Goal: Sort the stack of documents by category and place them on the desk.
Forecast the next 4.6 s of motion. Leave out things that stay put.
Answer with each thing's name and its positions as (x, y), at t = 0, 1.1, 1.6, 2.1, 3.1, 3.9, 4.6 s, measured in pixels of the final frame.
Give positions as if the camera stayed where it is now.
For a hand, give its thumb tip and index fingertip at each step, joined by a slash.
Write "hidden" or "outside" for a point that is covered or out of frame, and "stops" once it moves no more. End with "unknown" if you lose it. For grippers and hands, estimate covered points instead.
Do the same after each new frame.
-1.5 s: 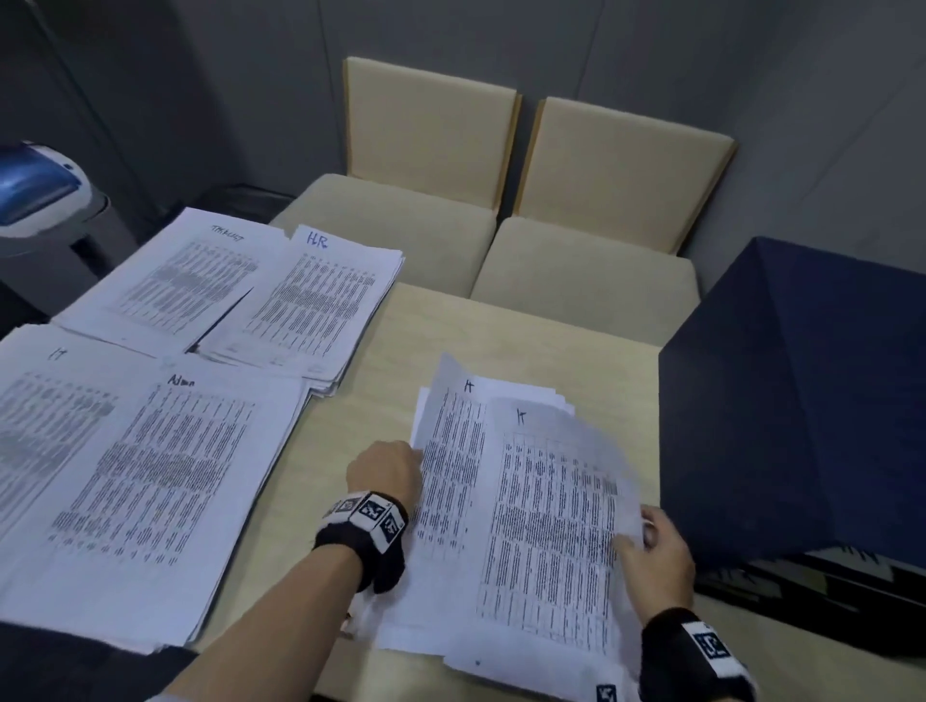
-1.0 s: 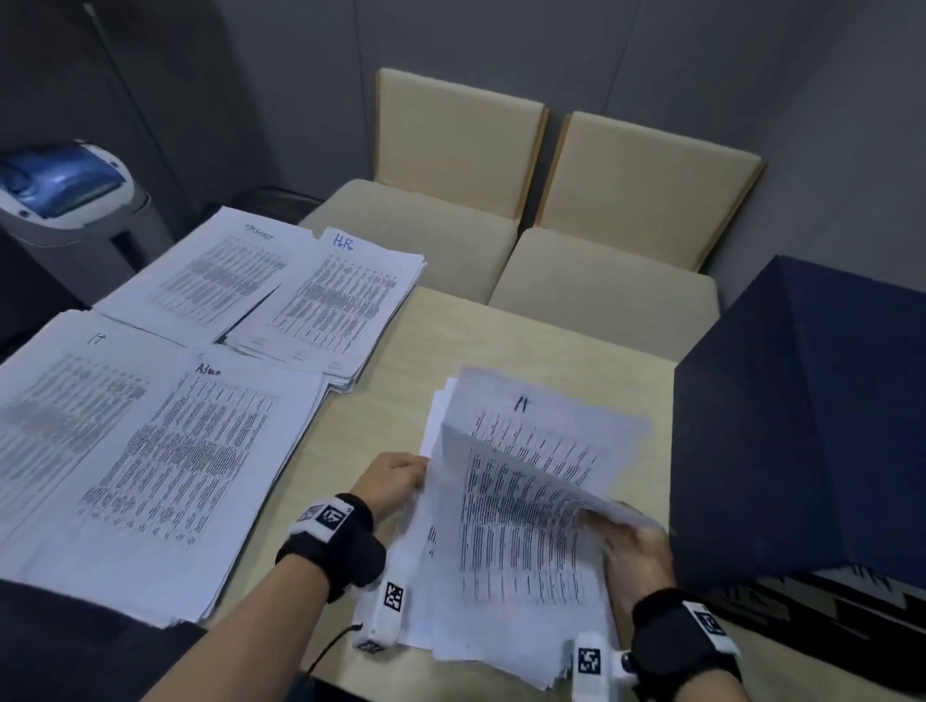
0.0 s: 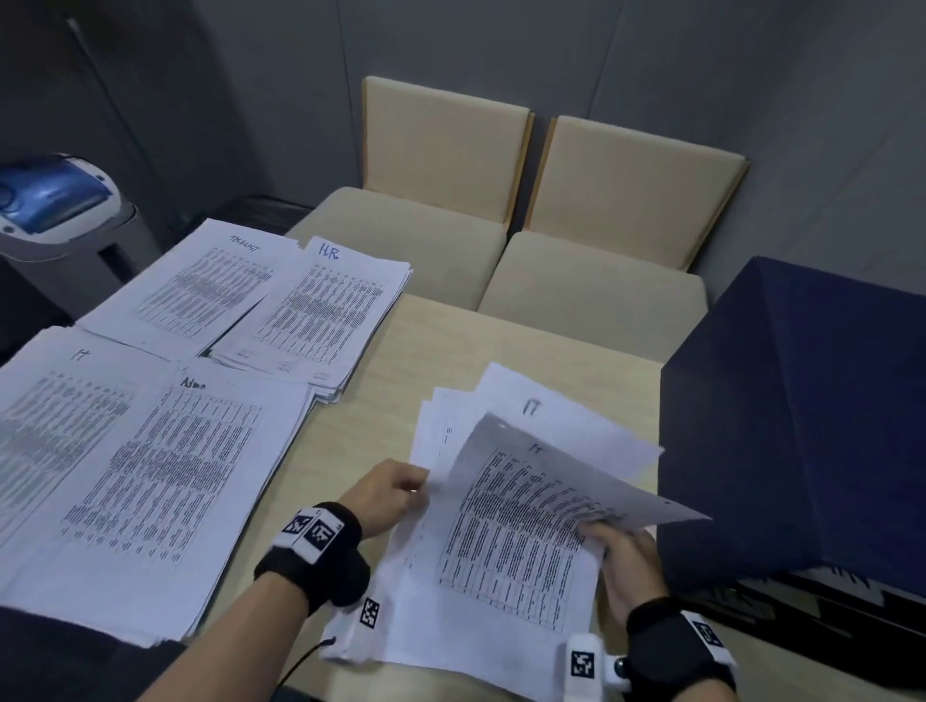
printed sheets labeled IT: (518, 533) (517, 525) (527, 561) (531, 516) (525, 552) (565, 444) (566, 381)
left hand: (424, 501)/(434, 505) (426, 492)/(449, 490) (450, 499)/(421, 501) (472, 463)/(455, 462) (409, 475)/(412, 465) (471, 432)/(471, 365) (483, 407)/(483, 404)
right hand: (576, 531)/(576, 518) (582, 525)/(580, 513) (616, 525)/(609, 508) (601, 525)/(603, 514) (603, 525)/(603, 506) (627, 460)/(631, 452) (603, 427)/(605, 412)

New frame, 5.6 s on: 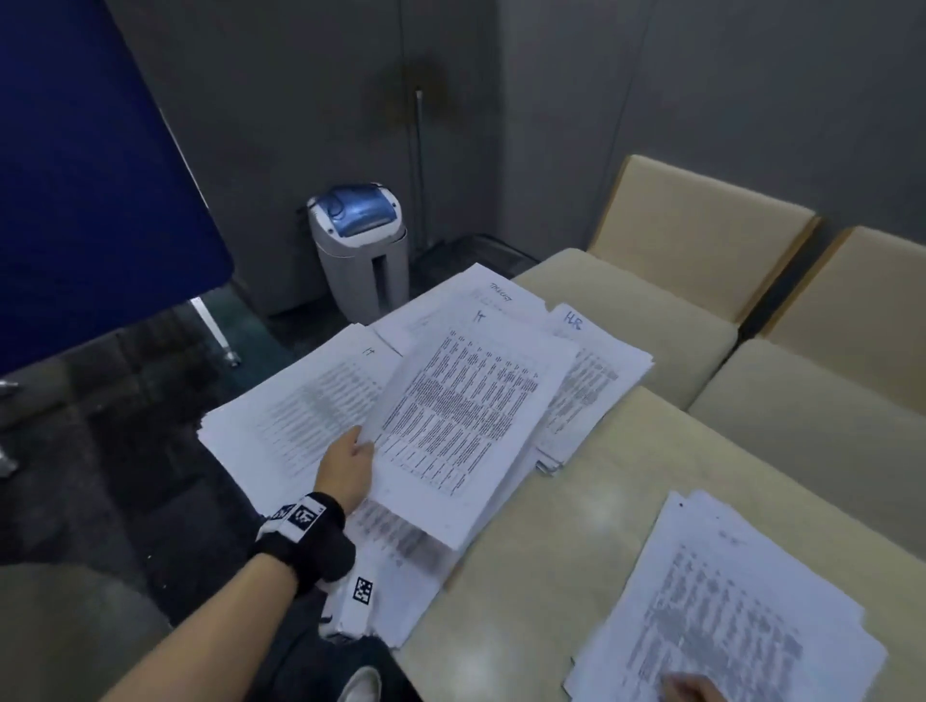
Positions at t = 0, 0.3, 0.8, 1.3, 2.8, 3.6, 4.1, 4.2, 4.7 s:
printed sheets labeled HR: (723, 630) (723, 630) (723, 630) (723, 630) outside outside outside outside outside

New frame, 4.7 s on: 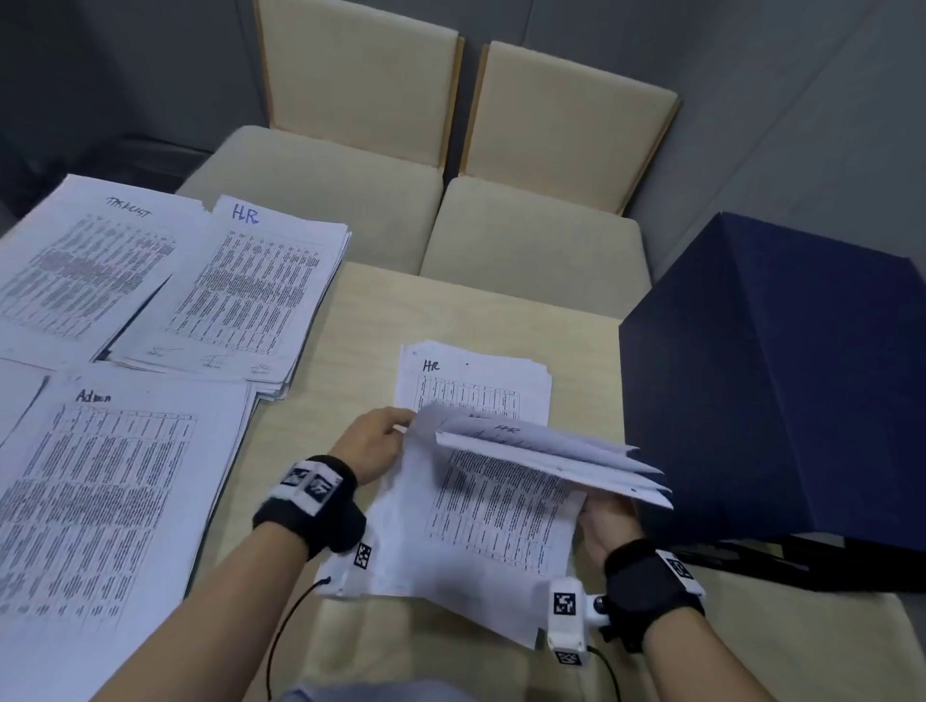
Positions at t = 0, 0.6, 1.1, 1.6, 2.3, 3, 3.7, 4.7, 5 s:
printed sheets labeled HR: (499, 492) (499, 490) (507, 491) (503, 496) (516, 470) (519, 370) (299, 349) (272, 285) (272, 285)
left hand: (397, 435)/(418, 433) (410, 423)/(385, 448) (401, 443)/(384, 444) (380, 411)/(362, 419) (394, 450)/(400, 396) (446, 406)/(432, 376) (177, 406)/(175, 401) (308, 345)/(292, 325) (362, 438)/(372, 409)
right hand: (573, 476)/(569, 471) (559, 492)/(558, 483) (563, 489)/(569, 471) (565, 487)/(563, 477) (569, 476)/(576, 464) (556, 408)/(557, 418) (448, 415)/(431, 436) (528, 461)/(538, 484) (510, 453)/(530, 458)

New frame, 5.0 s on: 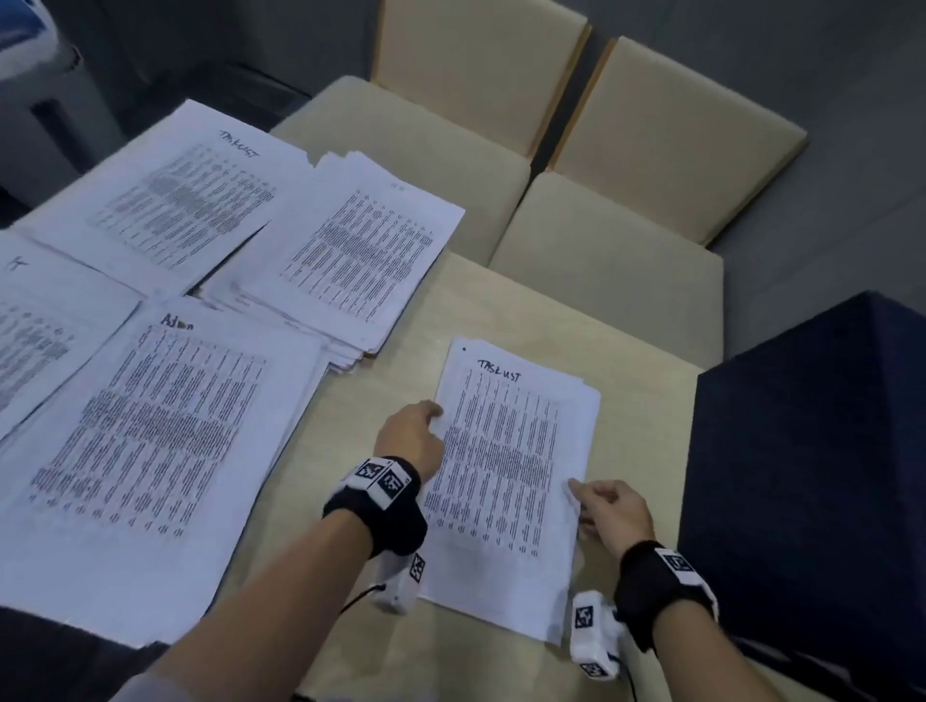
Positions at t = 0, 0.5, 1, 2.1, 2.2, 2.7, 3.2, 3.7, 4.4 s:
printed sheets labeled TASK LIST: (495, 463) (552, 490) (530, 491) (538, 500) (545, 500) (552, 517) (551, 518) (540, 522) (560, 522)
left hand: (425, 435)/(438, 406) (469, 454)/(462, 453) (465, 452)/(449, 436) (495, 429)/(477, 458) (488, 422)/(471, 462) (455, 475)/(476, 473) (465, 413)/(439, 434) (436, 449)/(434, 431) (436, 435)/(425, 437)
right hand: (565, 485)/(583, 495) (629, 520)/(639, 516) (602, 499)/(621, 504) (582, 476)/(598, 471) (594, 498)/(597, 484) (610, 527)/(621, 493) (612, 528)/(606, 509) (620, 515)/(619, 510) (628, 528)/(625, 513)

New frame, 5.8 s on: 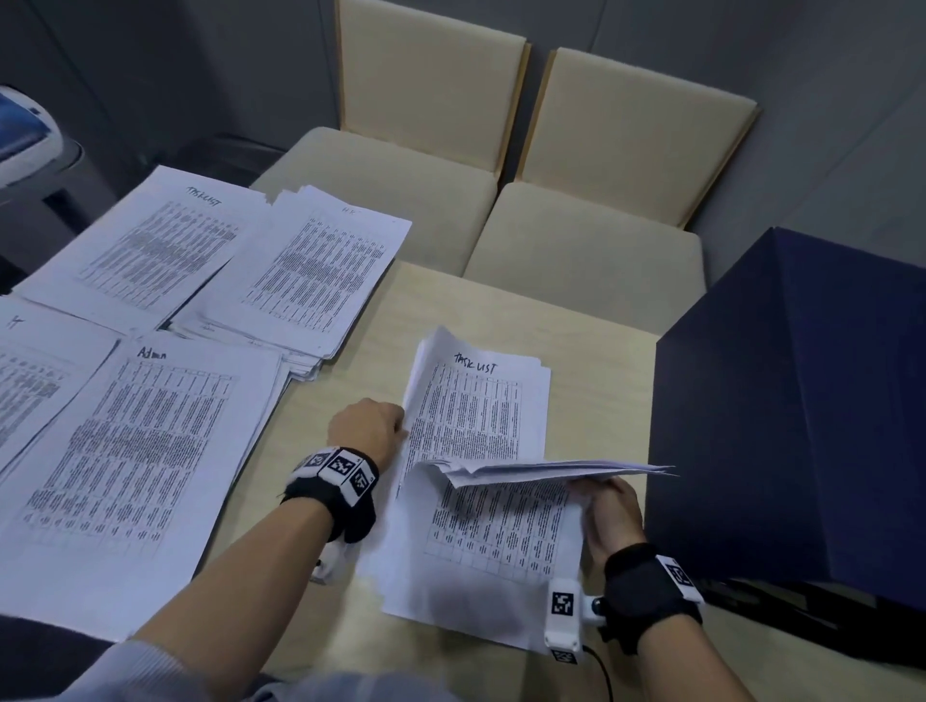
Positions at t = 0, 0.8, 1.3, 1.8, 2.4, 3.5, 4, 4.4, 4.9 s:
printed sheets labeled TASK LIST: (495, 504) (496, 494) (499, 493) (497, 504) (502, 492) (505, 498) (504, 478) (513, 503) (506, 476)
left hand: (403, 420)/(389, 431) (405, 441)/(386, 436) (402, 407)/(380, 434) (401, 446)/(376, 431) (392, 461)/(426, 447) (451, 437)/(440, 445) (423, 422)/(437, 423) (414, 460)/(406, 455) (423, 482)/(456, 438)
right hand: (569, 491)/(567, 474) (558, 473)/(556, 472) (584, 477)/(573, 463) (571, 488)/(566, 471) (579, 477)/(574, 466) (585, 490)/(576, 463) (579, 457)/(570, 456) (600, 489)/(610, 487) (600, 462)/(597, 451)

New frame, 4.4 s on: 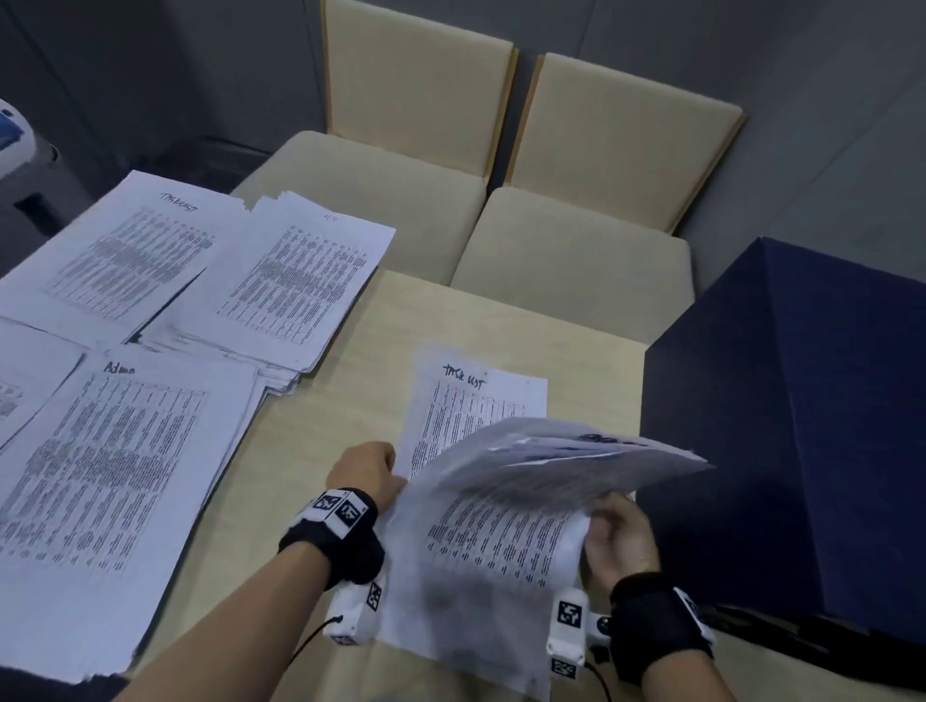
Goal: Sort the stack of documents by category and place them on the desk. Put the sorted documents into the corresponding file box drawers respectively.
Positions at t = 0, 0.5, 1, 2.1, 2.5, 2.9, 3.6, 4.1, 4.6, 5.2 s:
printed sheets labeled TASK LIST: (499, 521) (491, 494) (533, 318) (118, 341) outside (63, 236) (152, 230) stops
paper stack labeled Admin: (98, 470) (98, 470) (98, 470) (98, 470) (98, 470) (98, 470) (98, 470) (31, 480) (101, 518) (391, 490)
left hand: (396, 478)/(387, 473) (401, 505)/(437, 457) (459, 318)/(434, 325) outside outside outside (17, 334)/(15, 342) (13, 472)/(19, 458) (54, 482)/(109, 430) (335, 455)/(330, 425)
right hand: (588, 507)/(597, 505) (588, 478)/(585, 468) (583, 366)/(584, 383) (319, 502)/(316, 518) (219, 541)/(209, 551) (219, 506)/(208, 512) (197, 465)/(209, 472) (133, 527)/(155, 520) (234, 559)/(247, 503) (435, 551)/(464, 521)

